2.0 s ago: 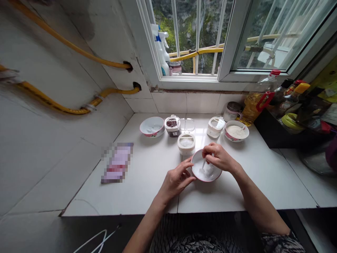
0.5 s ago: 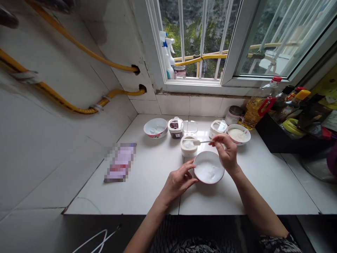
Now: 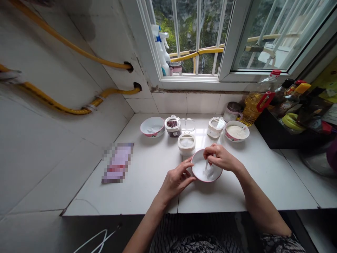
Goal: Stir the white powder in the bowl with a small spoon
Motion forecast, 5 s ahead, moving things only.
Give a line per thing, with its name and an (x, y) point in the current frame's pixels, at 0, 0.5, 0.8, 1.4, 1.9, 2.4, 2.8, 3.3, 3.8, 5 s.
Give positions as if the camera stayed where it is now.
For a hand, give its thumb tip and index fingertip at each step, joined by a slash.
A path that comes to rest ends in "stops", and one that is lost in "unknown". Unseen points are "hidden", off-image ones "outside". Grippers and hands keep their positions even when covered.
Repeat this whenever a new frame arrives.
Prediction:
small white plastic spoon: (206, 164) (209, 161) (208, 161) (205, 161) (201, 137) (196, 139) (203, 160) (205, 158) (202, 146) (201, 160)
right hand: (210, 157)/(208, 162) (213, 153)/(210, 157) (212, 153)/(209, 157) (211, 151)/(209, 153) (212, 134)/(210, 134) (208, 140)/(203, 141) (209, 153)/(205, 158) (211, 149)/(209, 151) (211, 139)/(210, 140) (207, 153)/(204, 157)

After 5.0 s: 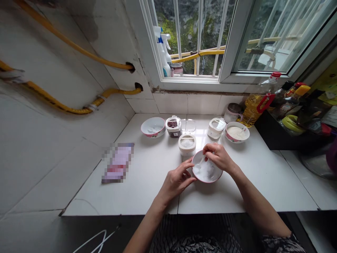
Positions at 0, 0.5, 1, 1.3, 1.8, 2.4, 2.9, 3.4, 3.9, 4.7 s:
small white plastic spoon: (202, 161) (205, 157) (202, 144) (196, 142) (203, 156) (204, 158) (206, 158) (201, 141) (193, 141) (190, 142)
right hand: (208, 154)/(204, 157) (212, 148)/(210, 149) (211, 138)/(211, 138) (205, 142)/(199, 145) (211, 149)/(208, 151) (211, 149)/(209, 150) (212, 149)/(209, 150) (211, 137)/(211, 138) (203, 143)/(197, 144) (200, 142)/(191, 145)

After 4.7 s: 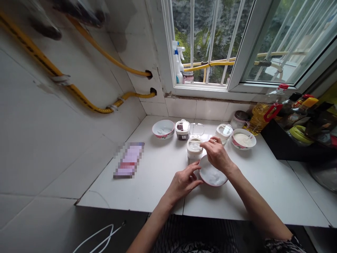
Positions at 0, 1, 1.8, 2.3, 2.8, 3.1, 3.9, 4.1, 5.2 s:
small white plastic spoon: (198, 145) (217, 158) (214, 168) (214, 167) (212, 164) (210, 165) (212, 163) stops
right hand: (208, 146)/(199, 148) (223, 152)/(220, 155) (217, 165)/(217, 171) (216, 163)/(216, 167) (218, 157)/(215, 161) (216, 158)/(213, 162) (218, 156)/(215, 159) stops

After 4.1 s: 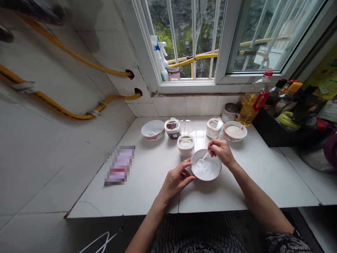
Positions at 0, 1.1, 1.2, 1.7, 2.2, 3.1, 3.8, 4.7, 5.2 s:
small white plastic spoon: (204, 157) (205, 158) (204, 159) (205, 157) (196, 141) (201, 159) (203, 157) (197, 140) (204, 160)
right hand: (211, 149)/(208, 151) (209, 151)/(207, 153) (208, 153)/(206, 157) (211, 149)/(209, 151) (204, 142)/(200, 143) (207, 153)/(204, 158) (210, 148)/(208, 150) (206, 142)/(202, 143) (207, 153)/(205, 157)

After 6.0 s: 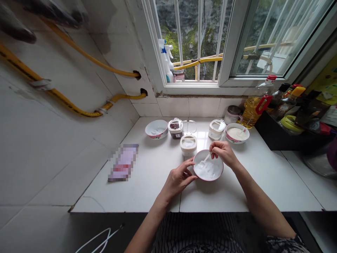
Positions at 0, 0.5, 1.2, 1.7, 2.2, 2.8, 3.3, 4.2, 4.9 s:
small white plastic spoon: (206, 158) (207, 159) (207, 157) (199, 140) (208, 156) (207, 157) (206, 150) (206, 157) (206, 156)
right hand: (213, 150)/(211, 153) (211, 152)/(209, 155) (214, 149)/(212, 150) (207, 140)/(204, 140) (215, 149)/(212, 153) (214, 149)/(211, 151) (213, 144)/(212, 144) (212, 151)/(210, 155) (213, 148)/(212, 149)

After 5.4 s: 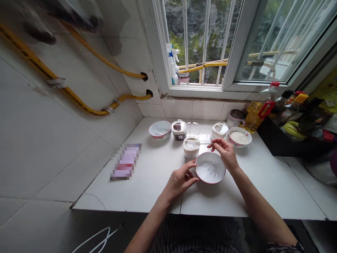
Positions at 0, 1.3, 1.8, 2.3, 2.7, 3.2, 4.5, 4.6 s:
small white plastic spoon: (204, 143) (209, 162) (209, 164) (209, 160) (202, 140) (210, 160) (202, 141) (198, 144)
right hand: (212, 143)/(212, 142) (215, 154)/(211, 157) (211, 158)/(208, 162) (217, 151)/(213, 152) (211, 141)/(208, 140) (216, 153)/(213, 156) (211, 141)/(208, 141) (207, 145)/(202, 146)

